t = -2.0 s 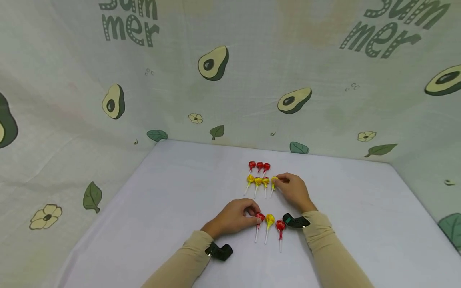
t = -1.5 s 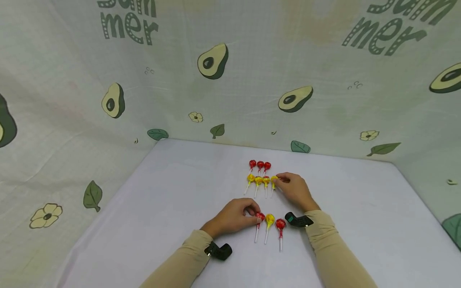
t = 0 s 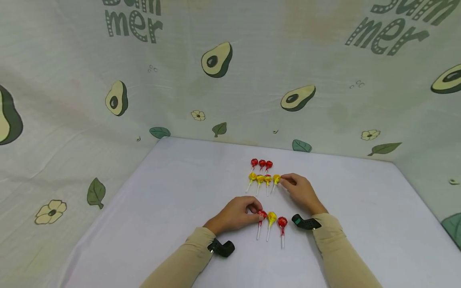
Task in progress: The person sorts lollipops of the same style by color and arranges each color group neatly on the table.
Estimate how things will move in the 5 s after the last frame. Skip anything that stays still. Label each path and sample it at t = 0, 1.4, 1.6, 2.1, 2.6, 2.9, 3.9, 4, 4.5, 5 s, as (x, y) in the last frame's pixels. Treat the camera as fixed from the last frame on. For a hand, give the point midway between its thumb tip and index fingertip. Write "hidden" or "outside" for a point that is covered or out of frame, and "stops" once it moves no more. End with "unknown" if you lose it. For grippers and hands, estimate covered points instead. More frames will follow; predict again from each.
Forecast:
red lollipop: (261, 217) (262, 216) (262, 215) (263, 212) (261, 208) (259, 205) (251, 186) (251, 183) (248, 170) (247, 163)
left hand: (265, 218) (265, 216) (265, 215) (265, 213) (263, 208) (262, 204) (253, 184) (251, 181) (248, 167) (248, 160)
right hand: (284, 180) (288, 224) stops

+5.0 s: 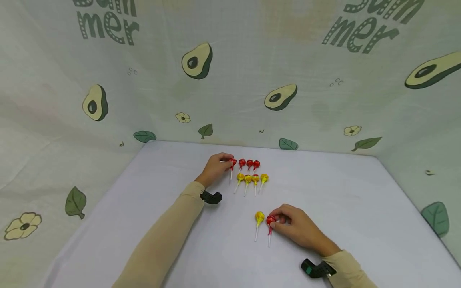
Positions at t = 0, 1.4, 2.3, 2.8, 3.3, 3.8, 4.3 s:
left hand: (234, 161) (237, 163) (236, 164) (231, 165) (234, 179) (238, 194) (245, 207)

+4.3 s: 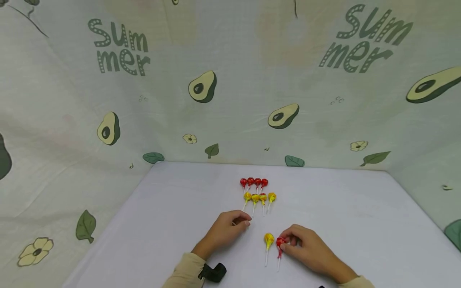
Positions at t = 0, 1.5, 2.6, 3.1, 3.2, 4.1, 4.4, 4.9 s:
red lollipop: (280, 243) (283, 235) (286, 225) (284, 203) (282, 198) (276, 182) (275, 177) (273, 176)
left hand: (252, 225) (269, 238) stops
right hand: (283, 246) (287, 238) (290, 226) (288, 204) (287, 200) (280, 181) (277, 176) (276, 175)

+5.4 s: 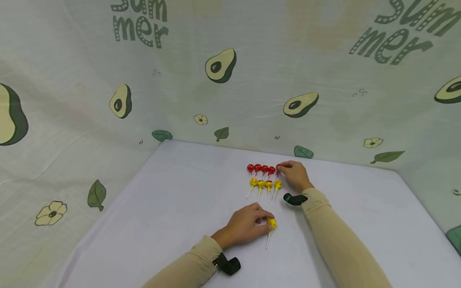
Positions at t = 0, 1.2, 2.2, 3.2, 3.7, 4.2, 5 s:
yellow lollipop: (272, 224) (272, 225) (272, 225) (269, 222) (267, 215) (266, 211) (252, 195)
left hand: (276, 227) (276, 227) (276, 227) (272, 225) (269, 219) (269, 213) (254, 196)
right hand: (282, 167) (283, 168) (284, 170) (291, 173) (292, 183) (291, 192) (297, 199)

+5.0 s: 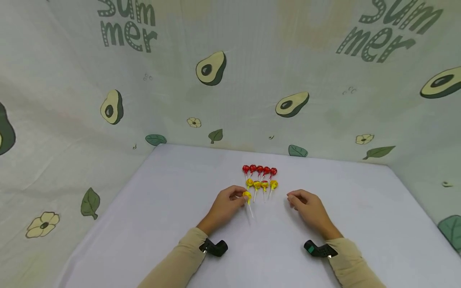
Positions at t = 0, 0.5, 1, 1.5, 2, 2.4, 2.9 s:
yellow lollipop: (247, 196) (239, 182) (239, 177) (241, 178) (243, 180) stops
left hand: (249, 196) (241, 181) (240, 176) (242, 178) stops

